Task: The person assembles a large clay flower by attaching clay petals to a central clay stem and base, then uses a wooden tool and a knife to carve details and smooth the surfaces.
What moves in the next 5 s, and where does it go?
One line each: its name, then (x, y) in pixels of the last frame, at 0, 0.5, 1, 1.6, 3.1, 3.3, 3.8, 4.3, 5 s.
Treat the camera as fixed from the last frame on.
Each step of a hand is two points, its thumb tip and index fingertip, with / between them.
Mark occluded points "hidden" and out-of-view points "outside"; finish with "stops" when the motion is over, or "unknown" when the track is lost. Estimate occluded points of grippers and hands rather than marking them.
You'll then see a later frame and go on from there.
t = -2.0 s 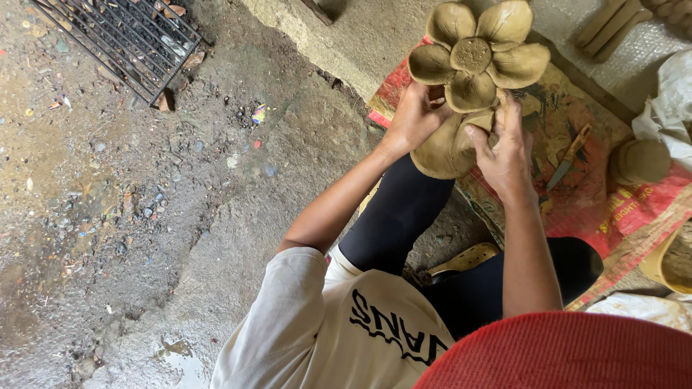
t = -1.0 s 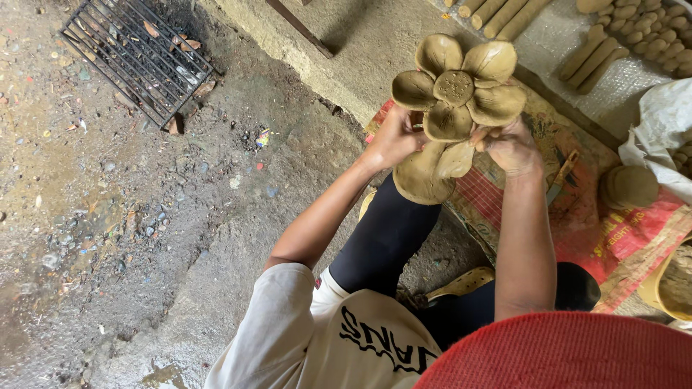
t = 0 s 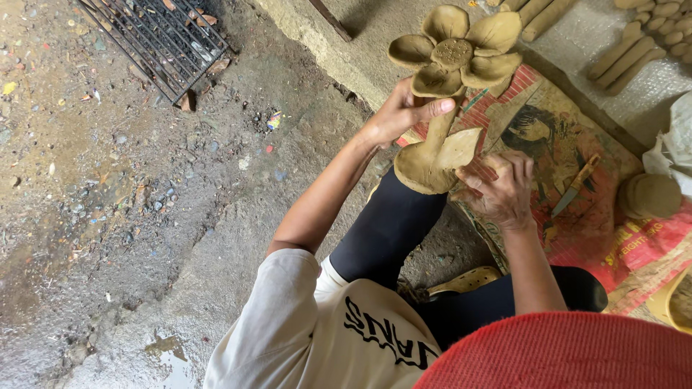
large clay flower with stem and base: (444, 93) (449, 101) (461, 102) (480, 114) (479, 124) (477, 122) (460, 116) (454, 112) (453, 113)
left hand: (450, 108)/(459, 90) (450, 123)/(458, 95) (444, 128)/(454, 85) (457, 125)/(468, 103) (457, 131)/(457, 94) (452, 131)/(453, 98) (452, 141)/(454, 95) (446, 132)/(450, 108) (445, 141)/(458, 103)
right hand: (450, 196)/(460, 170) (477, 210)/(449, 185) (450, 194)/(451, 170) (454, 190)/(458, 167) (429, 198)/(499, 178) (429, 193)/(482, 171) (461, 188)/(487, 164) (461, 178)/(464, 166) (459, 170)/(461, 150)

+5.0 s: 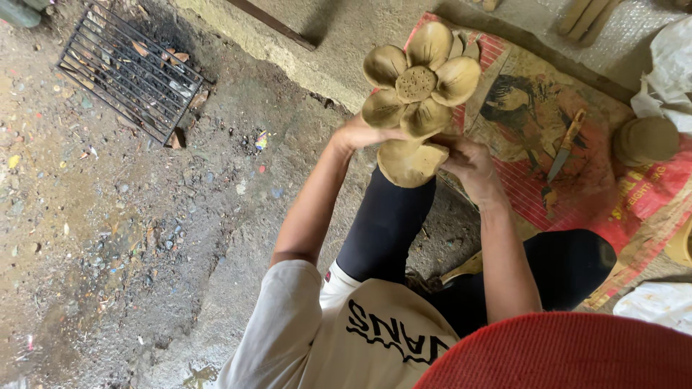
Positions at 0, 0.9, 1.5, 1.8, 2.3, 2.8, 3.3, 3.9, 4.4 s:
large clay flower with stem and base: (416, 105) (430, 103) (428, 101) (425, 104) (434, 103) (430, 105) (431, 105) (436, 104) (426, 102)
left hand: (413, 135)/(420, 93) (421, 116)/(434, 108) (421, 116)/(429, 114) (417, 120)/(435, 111) (437, 117)/(455, 97) (441, 116)/(462, 92) (439, 117)/(460, 93) (426, 122)/(448, 106) (418, 121)/(446, 100)
right hand: (435, 160)/(433, 139) (424, 160)/(434, 141) (457, 143)/(460, 124) (442, 158)/(438, 125) (438, 114)/(430, 70) (445, 93)/(422, 59) (445, 104)/(424, 73) (492, 123)/(475, 112) (441, 172)/(426, 148)

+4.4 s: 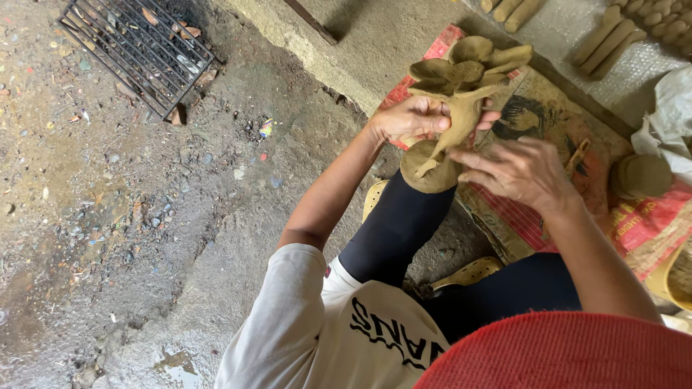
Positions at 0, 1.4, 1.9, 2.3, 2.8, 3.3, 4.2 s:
large clay flower with stem and base: (458, 108) (482, 109) (482, 108) (480, 108) (478, 111) (480, 107) (473, 110)
left hand: (448, 126)/(477, 109) (476, 124)/(466, 105) (474, 123)/(465, 103) (475, 127)/(464, 104) (475, 128)/(465, 108) (475, 126)/(465, 105) (470, 129)/(462, 105)
right hand: (460, 180)/(450, 154) (470, 153)/(500, 119) (486, 143)/(497, 125) (510, 143)/(503, 130) (504, 147)/(503, 133) (462, 161)/(497, 120) (477, 177)/(489, 124)

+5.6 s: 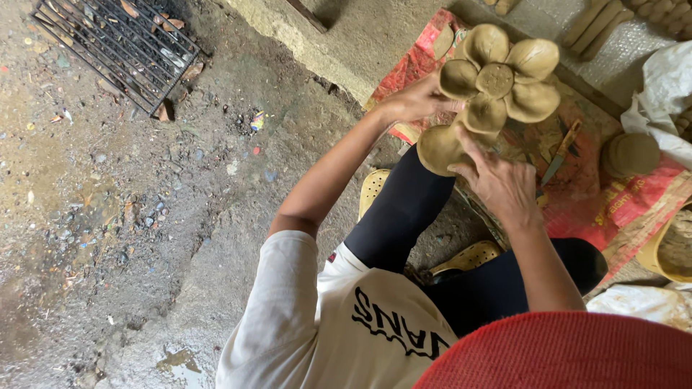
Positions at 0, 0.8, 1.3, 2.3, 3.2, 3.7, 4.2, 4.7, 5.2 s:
large clay flower with stem and base: (486, 99) (491, 104) (499, 107) (476, 108) (444, 96) (447, 117) (388, 98) (389, 97) (407, 97)
knife with wooden handle: (560, 153) (560, 153) (560, 153) (560, 153) (568, 143) (564, 164) outside (644, 277) (674, 312)
left hand: (465, 112)/(470, 74) (487, 120)/(490, 93) (495, 126)/(495, 80) (456, 122)/(469, 99) (437, 116)/(443, 100) (422, 130)/(426, 127) (375, 102)/(384, 101) (377, 95)/(388, 94) (399, 103)/(410, 98)
right hand: (451, 175)/(458, 134) (443, 191)/(440, 149) (433, 183)/(438, 151) (450, 196)/(472, 187) (551, 147)/(576, 145) (557, 154)/(569, 154) outside (615, 275)/(633, 268) (670, 314)/(671, 309)

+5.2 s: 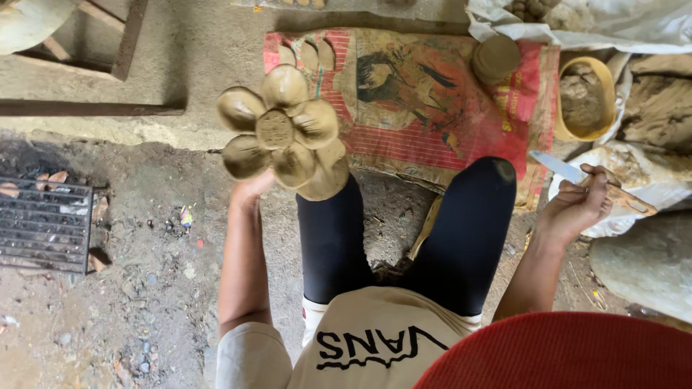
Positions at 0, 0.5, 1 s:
large clay flower with stem and base: (284, 135) (327, 116) (326, 116)
knife with wooden handle: (589, 182) (399, 198) (364, 193)
left hand: (279, 145)/(288, 133) (327, 141)/(329, 126) (324, 139)/(324, 121)
right hand: (600, 178)/(600, 172) (392, 211)/(399, 199) (351, 198)/(358, 195)

